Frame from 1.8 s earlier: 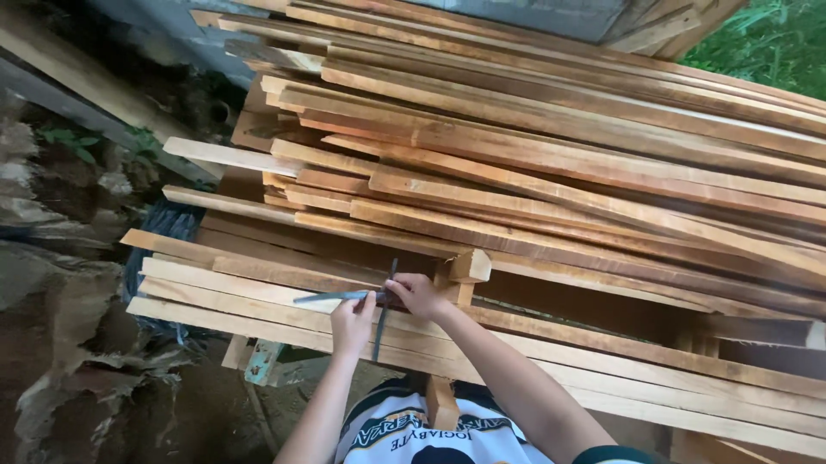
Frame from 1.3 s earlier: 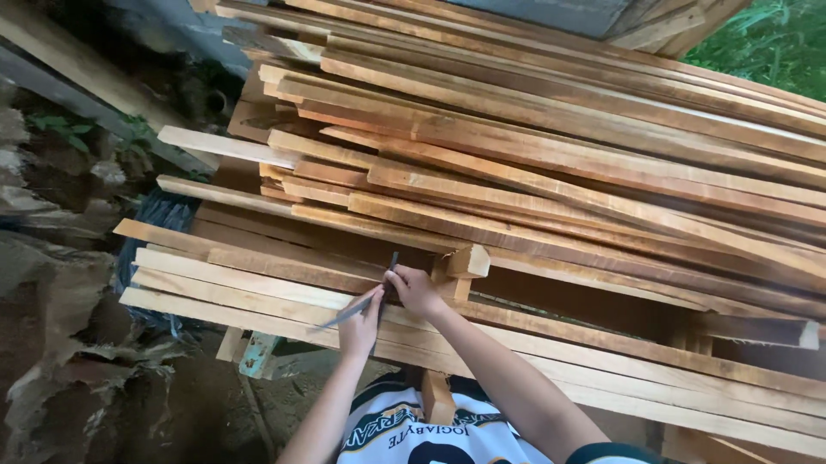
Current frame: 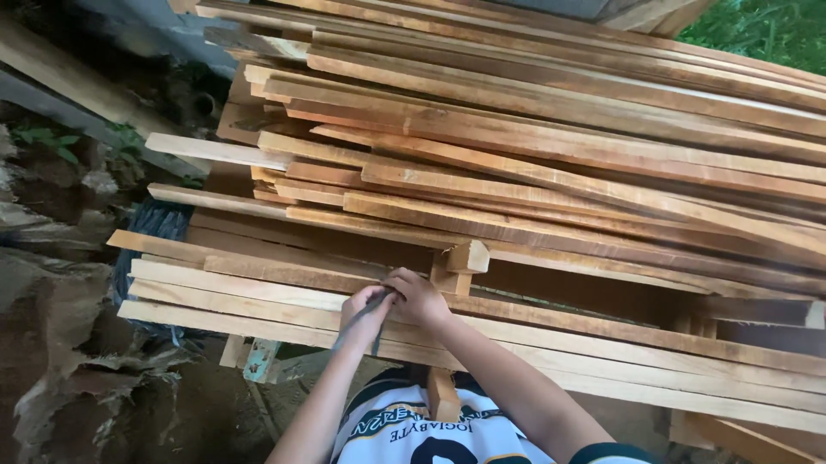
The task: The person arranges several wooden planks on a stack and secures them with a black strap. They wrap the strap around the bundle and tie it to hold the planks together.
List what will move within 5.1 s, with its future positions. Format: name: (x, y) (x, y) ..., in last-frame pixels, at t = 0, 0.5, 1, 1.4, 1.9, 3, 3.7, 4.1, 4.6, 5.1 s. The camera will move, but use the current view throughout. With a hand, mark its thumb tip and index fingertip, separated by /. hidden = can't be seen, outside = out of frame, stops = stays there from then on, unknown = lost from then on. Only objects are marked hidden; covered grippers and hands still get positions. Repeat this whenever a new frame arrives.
black plastic strap: (381, 299) (380, 302) (377, 297) (384, 297) (381, 287) (387, 287) (375, 280) (382, 282) (391, 289) (396, 287)
left hand: (391, 295)/(387, 290) (388, 296)/(384, 293) (381, 290)/(374, 299) (379, 284)/(381, 302) (382, 299)/(387, 316) (395, 302)/(401, 313) (384, 274)/(382, 292) (393, 288)/(393, 302) (400, 300)/(396, 306) (404, 296)/(398, 306)
right hand: (394, 295)/(385, 285) (393, 300)/(392, 300) (387, 298)/(384, 286) (392, 282)/(389, 285) (389, 266)/(395, 277) (386, 268)/(386, 269) (383, 274)/(383, 281) (385, 285)/(389, 277) (385, 266)/(388, 279) (390, 261)/(390, 275)

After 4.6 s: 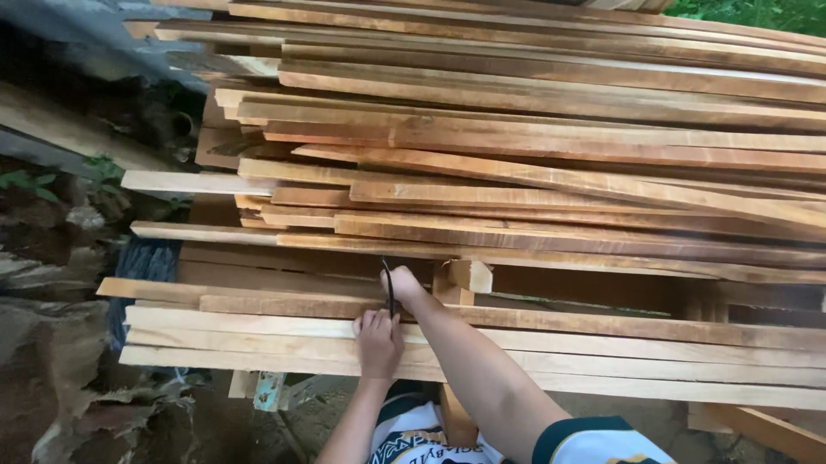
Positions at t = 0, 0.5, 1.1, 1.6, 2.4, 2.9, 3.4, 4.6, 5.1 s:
black plastic strap: (391, 302) (396, 299) (394, 297) (395, 301) (396, 301) (404, 302) (394, 300) (381, 301) (376, 289)
left hand: (400, 314)/(397, 321) (403, 311)/(398, 321) (402, 311)/(398, 321) (402, 312)/(399, 318) (403, 313)/(399, 320) (407, 314)/(402, 315) (400, 309)/(397, 322) (386, 306)/(393, 310) (374, 288)/(384, 310)
right hand: (383, 277)/(388, 289) (388, 272)/(389, 286) (395, 298)/(391, 304) (390, 291)/(386, 301) (388, 278)/(384, 286) (388, 281)/(392, 294) (386, 277)/(388, 290) (395, 281)/(390, 289) (383, 284)/(382, 295)

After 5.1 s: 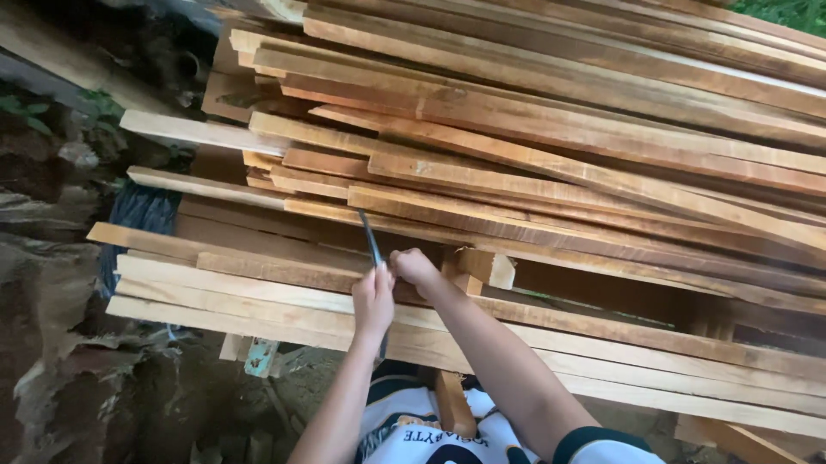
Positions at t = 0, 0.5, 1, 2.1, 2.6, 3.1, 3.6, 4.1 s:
black plastic strap: (382, 268) (380, 285) (401, 290) (401, 283) (400, 281) (399, 287) (394, 287) (402, 292)
left hand: (382, 267)/(390, 291) (384, 292)/(390, 312) (378, 282)/(386, 284) (386, 278)/(384, 276) (396, 274)/(391, 274) (397, 275)/(393, 273) (399, 269)/(393, 269) (397, 277)/(394, 276)
right hand: (389, 263)/(387, 273) (397, 260)/(395, 264) (398, 262)/(397, 258) (401, 264)/(400, 269) (400, 271)/(405, 261) (406, 272)/(404, 272) (400, 272)/(399, 269) (404, 282)/(409, 277)

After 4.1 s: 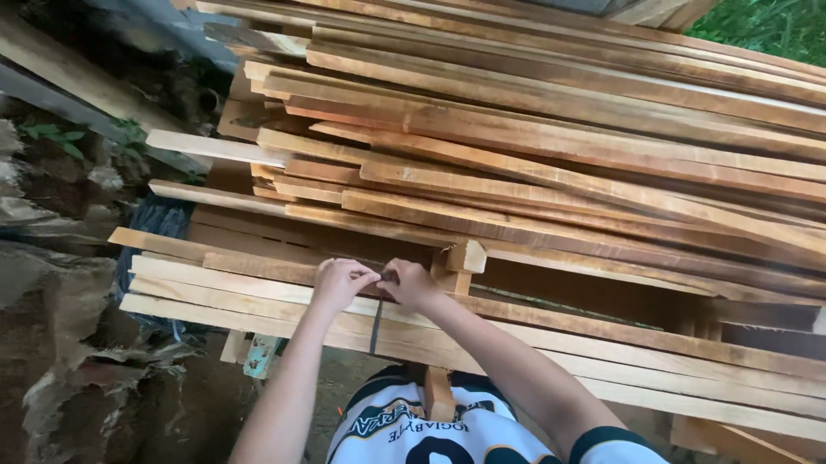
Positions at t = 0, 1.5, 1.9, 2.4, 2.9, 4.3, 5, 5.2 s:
black plastic strap: (381, 294) (376, 286) (372, 289) (379, 275) (378, 285) (372, 309) stops
left hand: (376, 278)/(373, 278) (378, 270)/(368, 267) (381, 274)/(372, 275) (379, 281)/(378, 275) (370, 280)/(374, 277) (383, 353)/(371, 299) (387, 363)/(368, 306) (359, 362)/(341, 323)
right hand: (382, 284)/(388, 280) (379, 265)/(377, 272) (374, 256)/(370, 267) (384, 256)/(381, 258) (388, 278)/(383, 272) (394, 367)/(404, 283) (402, 366)/(406, 286) (410, 365)/(406, 294)

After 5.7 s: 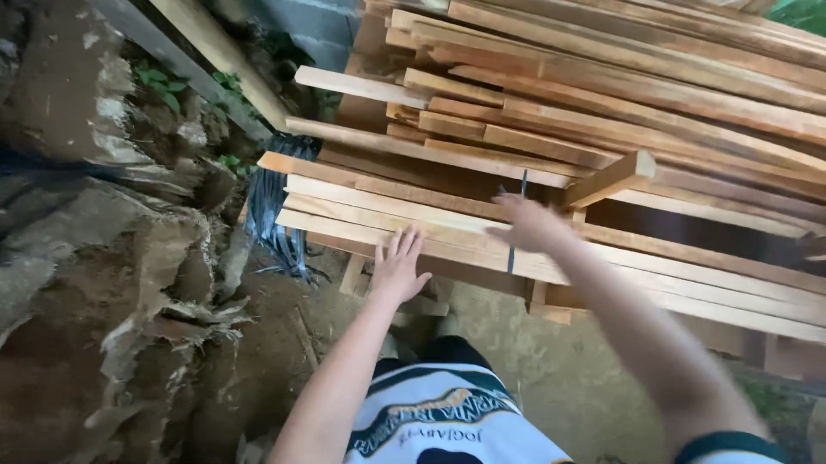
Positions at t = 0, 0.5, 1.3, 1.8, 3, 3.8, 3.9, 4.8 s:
black plastic strap: hidden hidden (325, 235) (336, 234) (462, 232) (657, 278) (700, 293) (757, 338)
left hand: (428, 273)/(420, 233) (424, 278)/(428, 235) (316, 226)/(322, 215) (327, 228)/(325, 214) (452, 202)/(462, 212) (616, 241)/(607, 228) (671, 240)/(661, 224) (751, 331)/(735, 276)
right hand: (487, 231)/(498, 200) (452, 260)/(458, 222) (340, 223)/(344, 231) (338, 236)/(342, 231) (482, 252)/(475, 243) (701, 247)/(697, 236) (740, 261)/(737, 251) (755, 333)/(727, 343)

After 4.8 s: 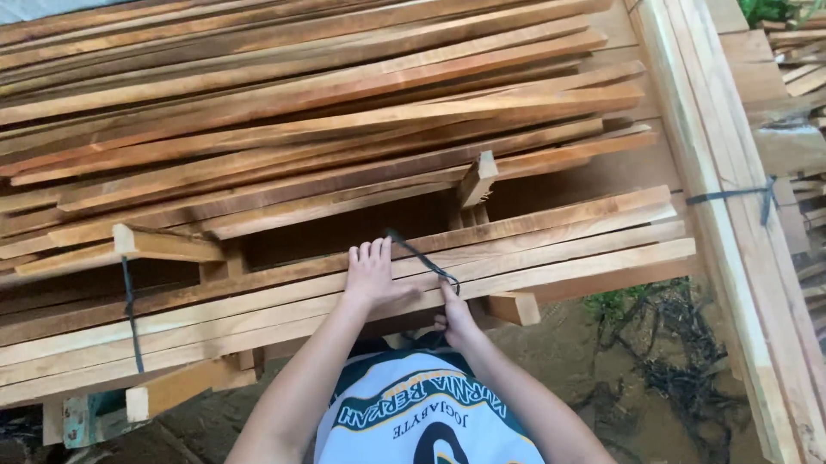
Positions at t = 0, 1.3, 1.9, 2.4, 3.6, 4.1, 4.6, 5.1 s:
black plastic strap: (449, 277) (442, 278) (445, 276) (459, 312) (419, 243) (424, 215) (401, 216) (426, 236)
left hand: (416, 289)/(387, 243) (399, 321)/(388, 249) (396, 317)/(393, 248) (394, 320)/(390, 252) (409, 242)/(392, 251) (429, 214)/(432, 228) (408, 219)/(418, 234) (414, 229)/(421, 239)
right hand: (439, 278)/(436, 294) (438, 271)/(432, 289) (437, 267)/(432, 289) (459, 312)/(458, 307) (451, 287)/(433, 288) (428, 310)/(423, 315) (431, 314)/(419, 307) (429, 253)/(424, 254)

